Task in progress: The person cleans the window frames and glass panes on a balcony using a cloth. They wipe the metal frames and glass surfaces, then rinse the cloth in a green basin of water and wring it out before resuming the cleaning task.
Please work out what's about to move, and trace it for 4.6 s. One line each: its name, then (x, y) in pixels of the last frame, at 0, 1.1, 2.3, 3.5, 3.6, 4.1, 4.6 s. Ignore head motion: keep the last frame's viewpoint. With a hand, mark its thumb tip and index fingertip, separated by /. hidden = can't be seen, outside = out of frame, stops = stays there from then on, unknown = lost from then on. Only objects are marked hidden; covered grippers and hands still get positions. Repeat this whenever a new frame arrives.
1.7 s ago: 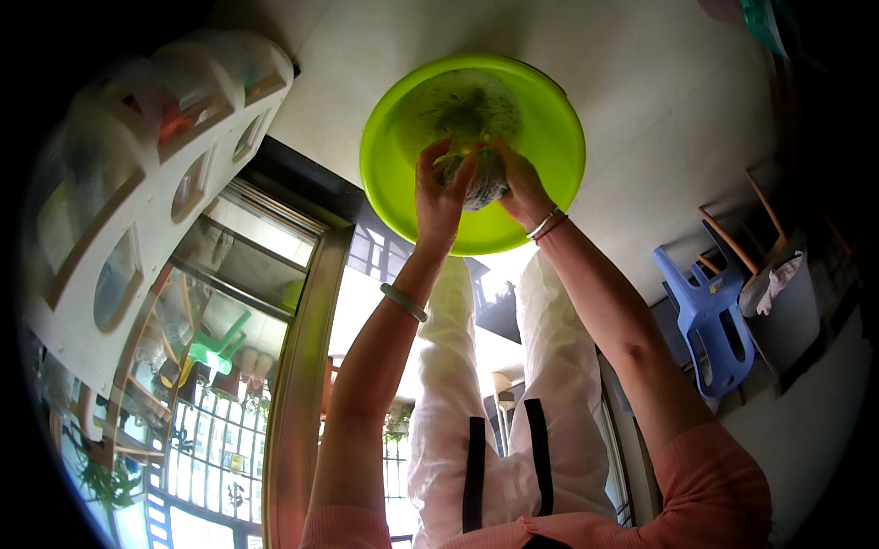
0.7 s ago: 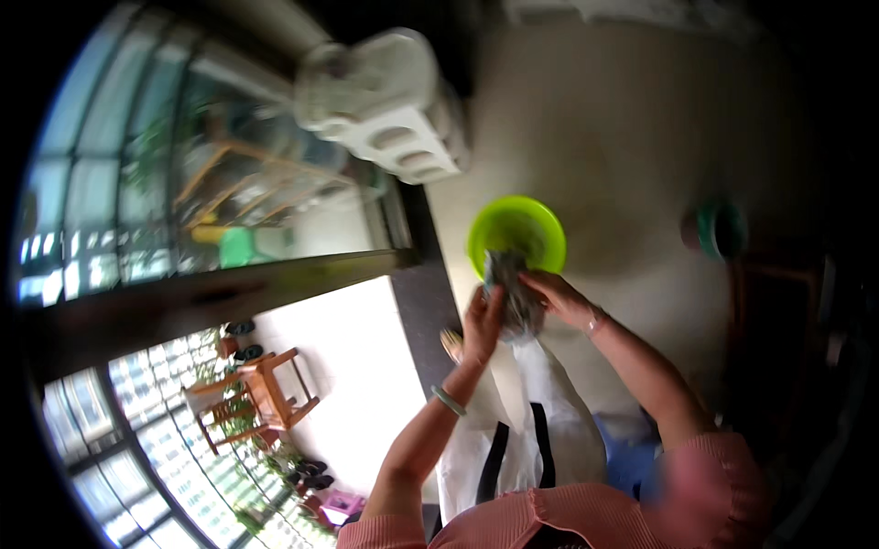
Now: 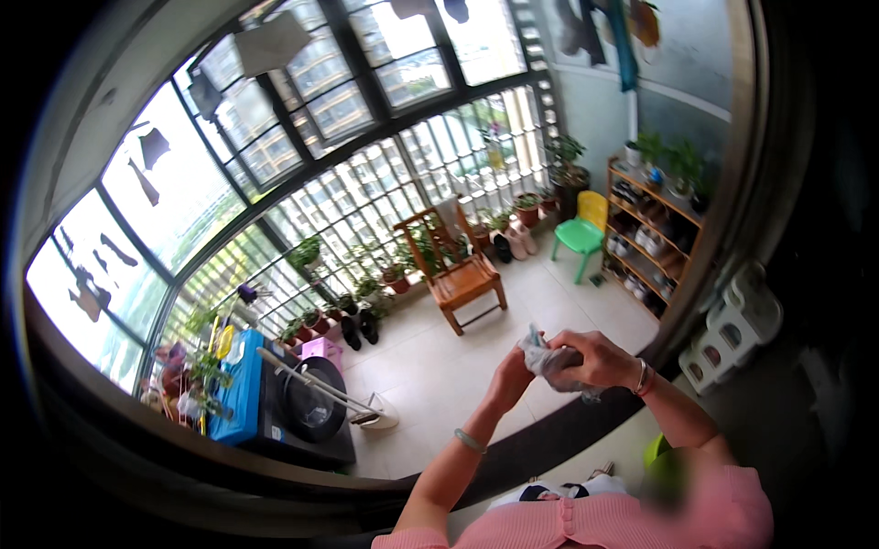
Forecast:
grey cloth with green stripes: (555, 365) (414, 262) (395, 268) (352, 280) (344, 284) (334, 301) (339, 335)
wooden chair: (456, 272) (456, 272) (456, 272) (406, 279) (396, 281) (384, 284) (372, 306)
left hand: (536, 353)/(547, 346) (382, 276)/(393, 266) (377, 258)/(384, 260) (346, 276)/(353, 281) (337, 281)/(344, 285) (326, 300)/(334, 301) (330, 331)/(332, 334)
right hand: (558, 374)/(557, 347) (423, 221)/(424, 226) (399, 245)/(406, 250) (368, 281)/(379, 279) (358, 283)/(370, 281) (351, 291)/(362, 289) (341, 327)/(346, 335)

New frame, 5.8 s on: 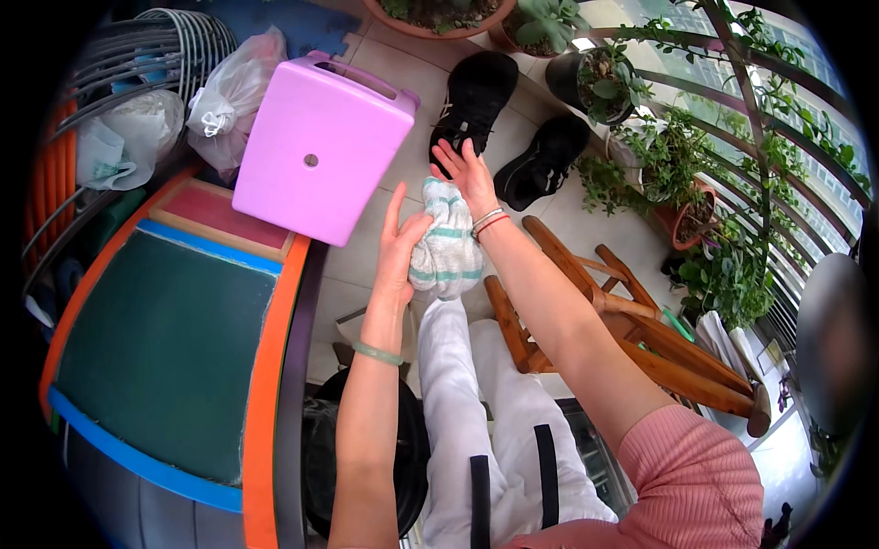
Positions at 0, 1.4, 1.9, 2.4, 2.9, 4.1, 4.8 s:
grey cloth with green stripes: (445, 240) (471, 255) (500, 311) (595, 382) (550, 369) (630, 471) (666, 533)
wooden chair: (625, 336) (625, 336) (625, 336) (676, 382) (661, 347) (709, 456) (728, 445)
black sneaker: (472, 107) (460, 93) stops
black sneaker: (543, 161) (506, 118) (511, 131) stops
left hand: (428, 218)/(407, 187) (463, 238)/(446, 201) (511, 295)/(499, 254) (628, 366)/(628, 315) (587, 330)/(568, 286) (623, 473)/(646, 447) outside/(684, 522)
right hand: (470, 136)/(458, 135) (512, 145)/(501, 148) (545, 302)/(528, 295) (651, 360)/(652, 339) (626, 334)/(627, 309) (756, 348)/(773, 332) (749, 324)/(764, 308)

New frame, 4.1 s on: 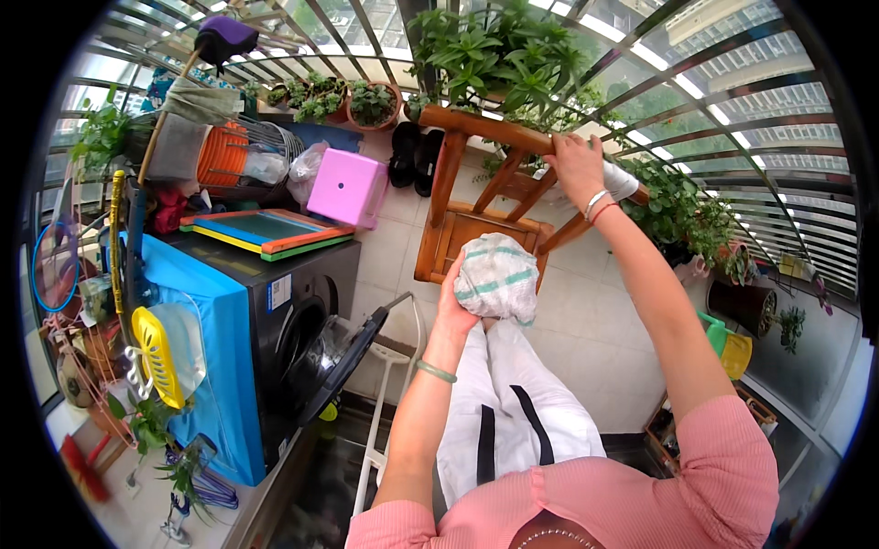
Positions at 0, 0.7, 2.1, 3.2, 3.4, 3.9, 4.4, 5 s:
wooden chair: (497, 199) (522, 192) hidden hidden hidden hidden hidden hidden

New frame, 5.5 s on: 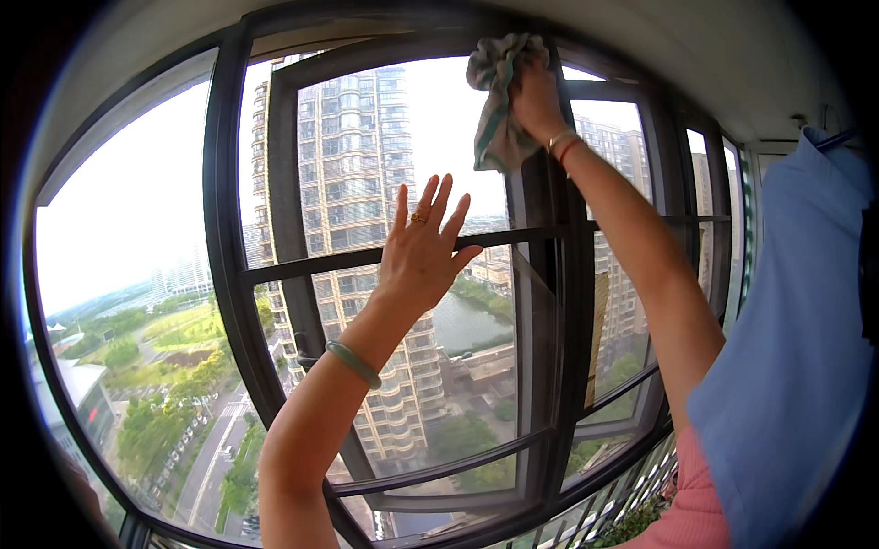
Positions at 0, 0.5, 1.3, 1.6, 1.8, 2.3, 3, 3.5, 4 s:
grey cloth with green stripes: (503, 96) (518, 155) (469, 49) (340, 57) (282, 104) (408, 46) (282, 102) (288, 173) (312, 116)
left hand: (480, 247)/(469, 196) (481, 242)/(476, 179) (381, 272)/(380, 228) (381, 267)/(376, 229) (384, 264)/(379, 227) (381, 266)/(376, 230) (309, 234)/(257, 137) (263, 186)/(240, 111) (285, 185)/(243, 112)
right hand: (509, 83)/(511, 64) (532, 149)/(530, 127) (473, 32)/(474, 24) (345, 36)/(354, 28) (280, 72)/(280, 49) (398, 38)/(401, 26) (298, 102)/(282, 84) (295, 151)/(263, 126) (303, 71)/(298, 45)

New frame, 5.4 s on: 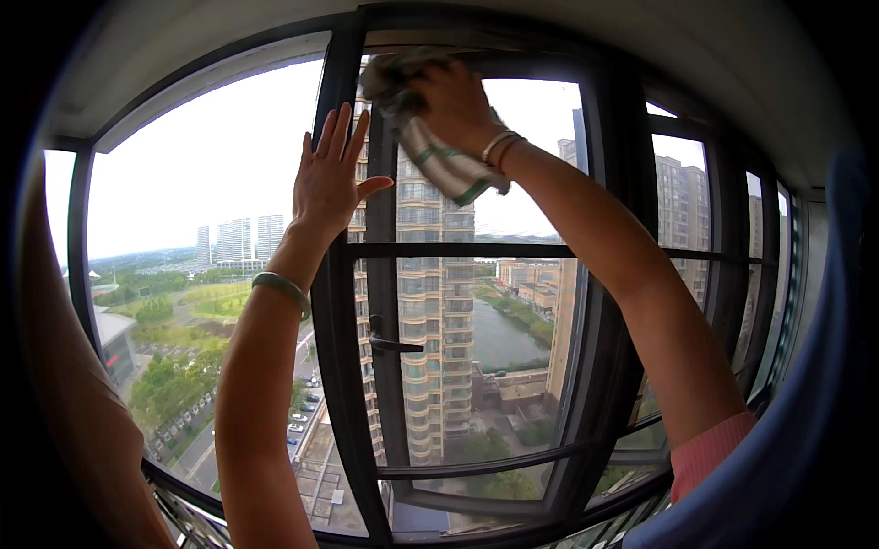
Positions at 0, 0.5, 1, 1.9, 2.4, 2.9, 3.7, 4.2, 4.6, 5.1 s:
grey cloth with green stripes: (426, 124) (611, 83) (443, 74) (596, 105) (407, 176) (413, 215) (404, 226) (388, 228) (622, 190) (620, 231)
right hand: (430, 99)/(427, 79) (581, 82)/(593, 70) (458, 45)/(450, 32) (586, 73)/(590, 66) (415, 152)/(392, 133) (411, 197)/(390, 184) (402, 179)/(379, 173) (413, 222)/(399, 210) (620, 190)/(621, 172) (630, 215)/(621, 189)

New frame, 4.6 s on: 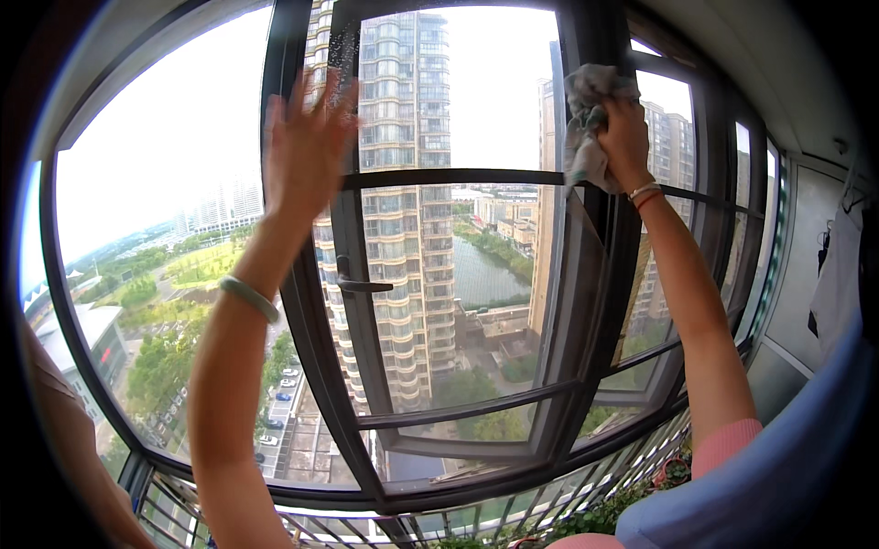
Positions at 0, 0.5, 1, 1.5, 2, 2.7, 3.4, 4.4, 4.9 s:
grey cloth with green stripes: (593, 121) (590, 163) (594, 122) (585, 172) (616, 168) (585, 173) (627, 189) stops
left hand: (353, 125)/(358, 83) (462, 194)/(453, 162) (459, 192)/(451, 163) (455, 192)/(451, 163) stops
right hand: (591, 121)/(591, 102) (601, 146)/(591, 120) (608, 109)/(595, 77) (591, 157)/(574, 129) (622, 166)/(604, 151) (597, 153)/(569, 143) (629, 158)/(610, 152) stops

